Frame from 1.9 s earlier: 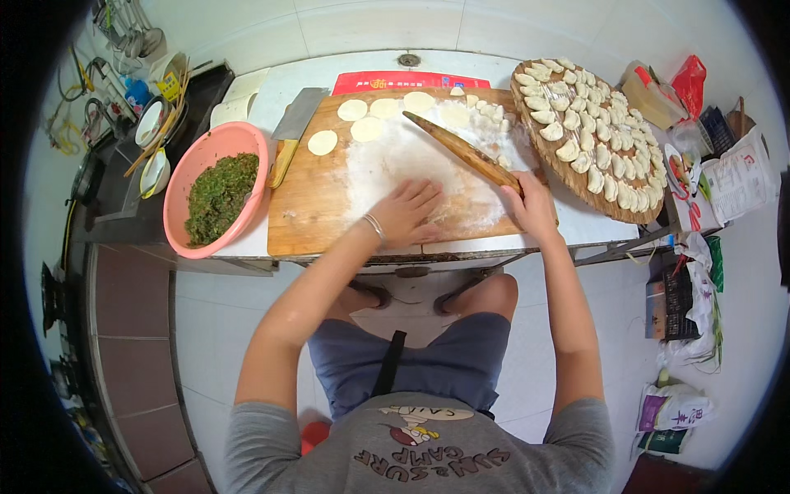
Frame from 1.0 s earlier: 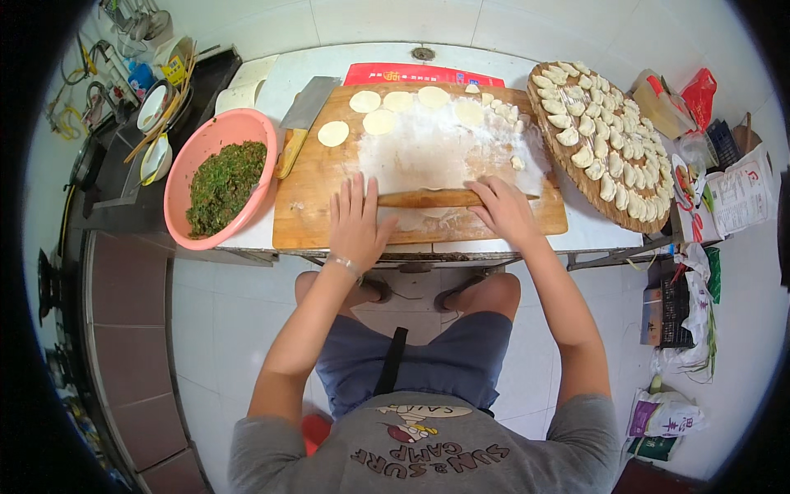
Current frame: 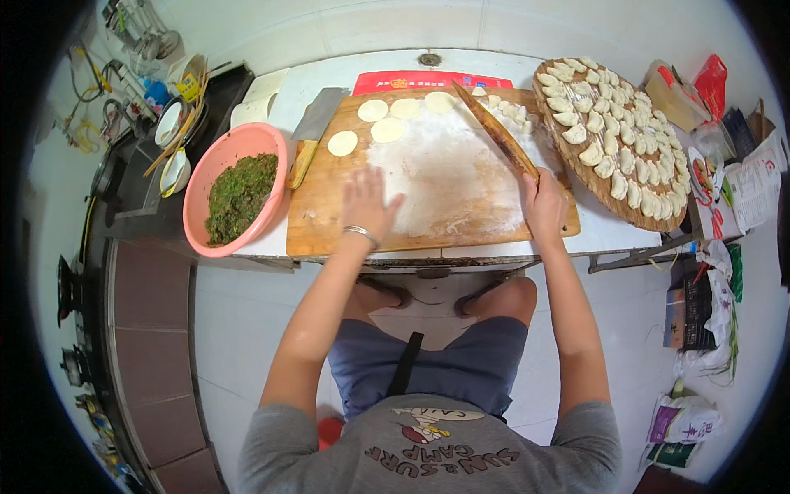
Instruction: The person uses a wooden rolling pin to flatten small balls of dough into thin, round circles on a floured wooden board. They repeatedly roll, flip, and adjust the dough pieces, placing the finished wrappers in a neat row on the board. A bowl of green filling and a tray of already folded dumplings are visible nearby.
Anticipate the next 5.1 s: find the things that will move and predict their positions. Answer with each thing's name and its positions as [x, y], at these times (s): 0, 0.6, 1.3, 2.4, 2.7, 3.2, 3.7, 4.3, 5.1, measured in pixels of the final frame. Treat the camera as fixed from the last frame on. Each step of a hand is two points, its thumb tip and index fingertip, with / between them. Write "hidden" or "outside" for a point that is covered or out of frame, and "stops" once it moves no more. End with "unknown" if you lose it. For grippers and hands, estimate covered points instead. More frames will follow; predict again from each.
wooden rolling pin: [501, 136] [527, 123] [516, 127] [487, 136] [456, 180] [445, 194] [442, 207] [464, 152] [500, 140]
piece of pale dough: hidden [523, 163] [437, 194] [438, 196] [439, 197] [439, 197] [439, 197] [442, 193] [443, 201]
left hand: [399, 198]/[374, 168] [518, 176]/[526, 162] [434, 207]/[439, 190] [450, 156]/[443, 138] [389, 178]/[373, 148] [409, 189]/[393, 163] [408, 213]/[393, 182] [451, 201]/[426, 185] [445, 193]/[443, 184]
right hand: [525, 175]/[536, 172] [543, 177]/[556, 172] [538, 180]/[551, 174] [515, 176]/[530, 169] [496, 201]/[505, 185] [476, 186]/[475, 160] [471, 209]/[473, 175] [504, 175]/[514, 178] [523, 170]/[537, 172]

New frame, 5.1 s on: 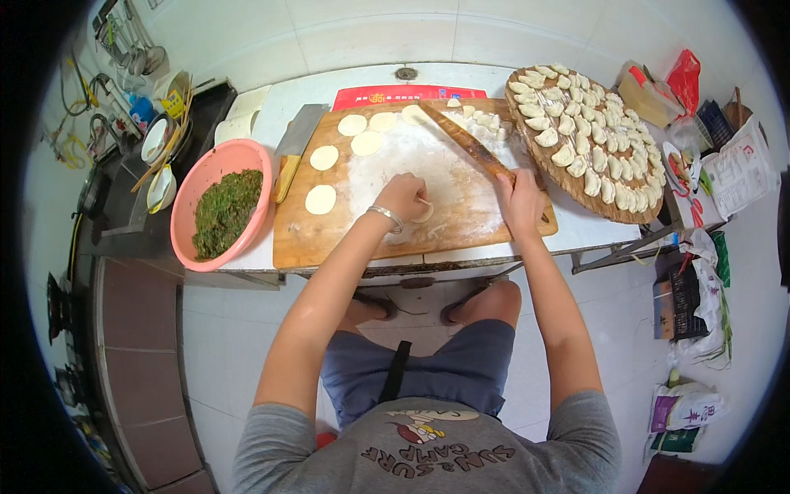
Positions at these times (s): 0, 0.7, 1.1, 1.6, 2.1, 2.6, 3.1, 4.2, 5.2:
wooden rolling pin: [474, 148] [474, 148] [473, 148] [472, 149] [468, 149] [469, 149] [470, 151] [477, 149] [443, 192]
piece of pale dough: [422, 210] [429, 199] [423, 193] [417, 186] [425, 152] hidden hidden [433, 176] [427, 210]
left hand: [423, 203]/[421, 194] [425, 194]/[423, 186] [434, 218]/[429, 179] [409, 192]/[408, 181] [417, 154]/[412, 149] [439, 157]/[432, 133] [453, 176]/[444, 143] [431, 201]/[434, 163] [397, 220]/[383, 183]
right hand: [498, 176]/[512, 178] [500, 177]/[514, 180] [499, 178]/[514, 180] [498, 179]/[513, 181] [497, 180]/[512, 180] [496, 180]/[511, 182] [495, 181]/[511, 181] [500, 179]/[514, 180] [476, 204]/[487, 191]

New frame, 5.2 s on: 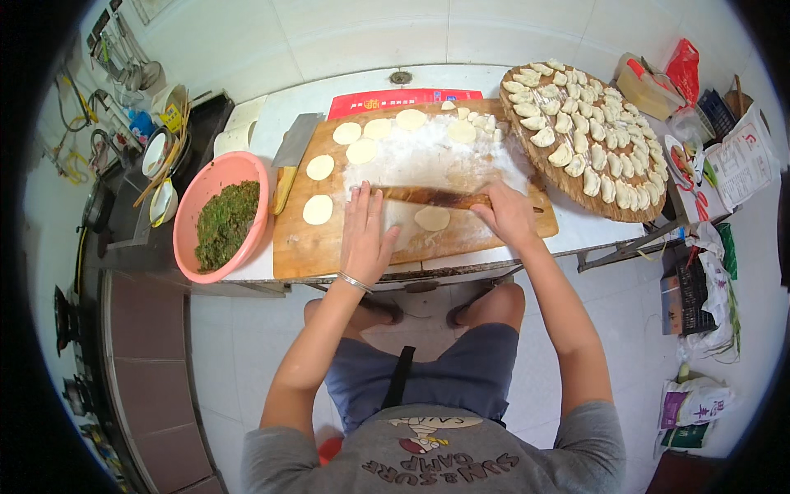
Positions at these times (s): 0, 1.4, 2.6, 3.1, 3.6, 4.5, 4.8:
wooden rolling pin: [439, 198] [435, 205] [446, 199] [425, 219] [446, 165] [455, 167] [429, 210]
left hand: [394, 228]/[378, 191] [421, 221]/[421, 189] [410, 229]/[402, 188] [391, 231]/[377, 198] [410, 206]/[405, 183] [386, 207]/[375, 192] [389, 214]/[375, 187]
right hand: [474, 208]/[485, 194] [461, 217]/[464, 200] [475, 217]/[483, 200] [454, 214]/[450, 180] [474, 194]/[486, 180] [485, 198]/[497, 184] [455, 207]/[457, 185]

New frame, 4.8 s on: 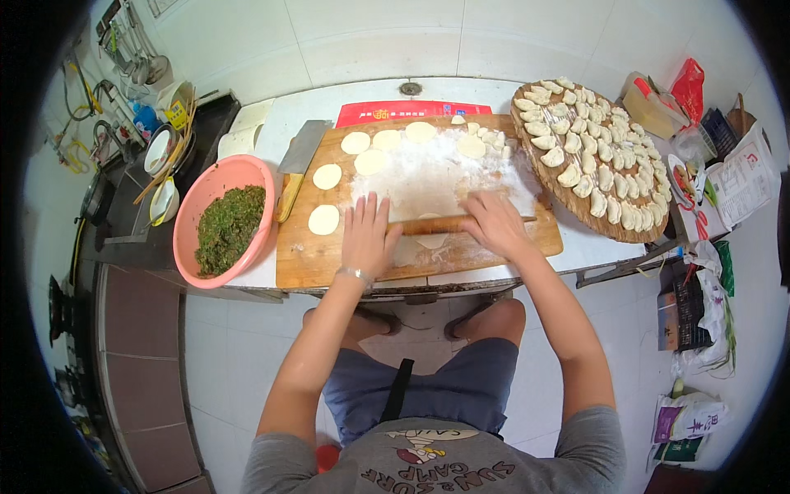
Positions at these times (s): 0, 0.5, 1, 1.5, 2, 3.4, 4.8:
wooden rolling pin: [436, 225] [438, 226] [474, 171] [474, 184] [437, 214] [473, 163] [453, 222]
left hand: [396, 227]/[382, 199] [396, 235]/[385, 199] [434, 227]/[435, 212] [411, 227]/[403, 214] [399, 211]/[384, 183] [430, 223]/[426, 219] [409, 228]/[395, 192]
right hand: [462, 223]/[465, 200] [470, 239]/[473, 214] [503, 205]/[514, 195] [502, 216]/[514, 204] [466, 213]/[468, 186] [498, 197]/[508, 185] [486, 236]/[489, 217]

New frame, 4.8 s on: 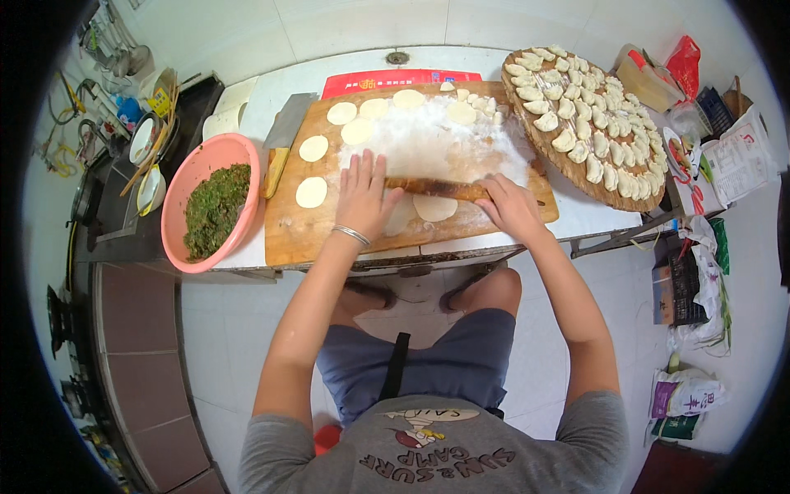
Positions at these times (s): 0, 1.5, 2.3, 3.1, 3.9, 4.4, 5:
wooden rolling pin: [444, 189] [473, 112] [493, 109] [477, 117] [467, 127] stops
piece of pale dough: [434, 206] [354, 173] [348, 162] stops
piece of pale dough: [447, 86] [447, 86] [447, 86] hidden [411, 189] [421, 193] [420, 195]
left hand: [400, 197]/[384, 160] [344, 163]/[336, 161] [406, 163]/[396, 132] [436, 97]/[436, 92] [409, 202]/[416, 182] [423, 200]/[415, 186] [459, 175]/[434, 146]
right hand: [479, 203]/[481, 184] [504, 154]/[515, 147] [514, 155]/[526, 151] [499, 159]/[513, 152] [494, 163]/[507, 158] stops

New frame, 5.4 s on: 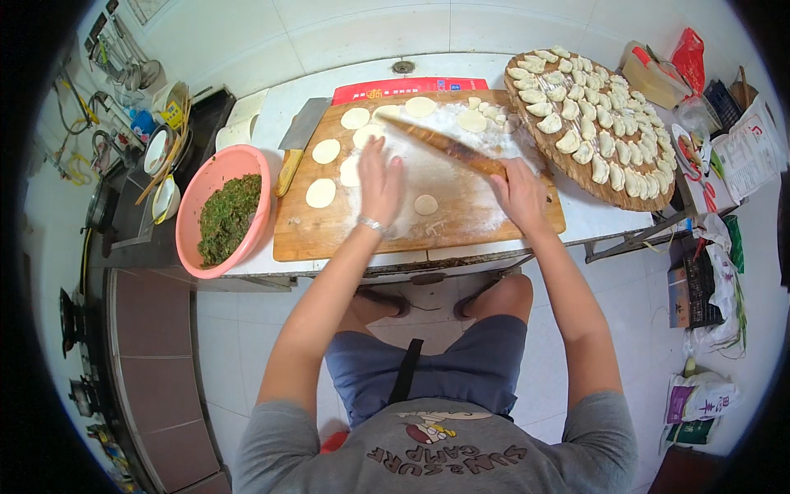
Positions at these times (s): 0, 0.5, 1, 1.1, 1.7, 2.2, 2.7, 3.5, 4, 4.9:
wooden rolling pin: [451, 147] [424, 191] [429, 208] [428, 215] [439, 149] [427, 200] [423, 195] [423, 218] [460, 133] [473, 129]
piece of pale dough: [426, 205] [426, 205] [426, 205] [426, 205] [426, 200] [421, 208] [421, 208] [421, 208] [424, 205] [425, 168]
left hand: [397, 165]/[382, 140] [393, 180]/[376, 157] [399, 202]/[385, 173] [398, 212]/[386, 183] [429, 210]/[419, 192] [383, 209]/[365, 181] [383, 204]/[364, 174] [383, 239]/[364, 204] [419, 201]/[412, 181] [433, 182]/[421, 152]
right hand: [487, 178]/[497, 165] [452, 183]/[453, 155] [459, 206]/[456, 175] [462, 218]/[458, 189] [476, 180]/[479, 178] [458, 193]/[461, 174] [449, 187]/[444, 156] [451, 222]/[445, 190] [486, 165]/[497, 153] [498, 166]/[513, 154]

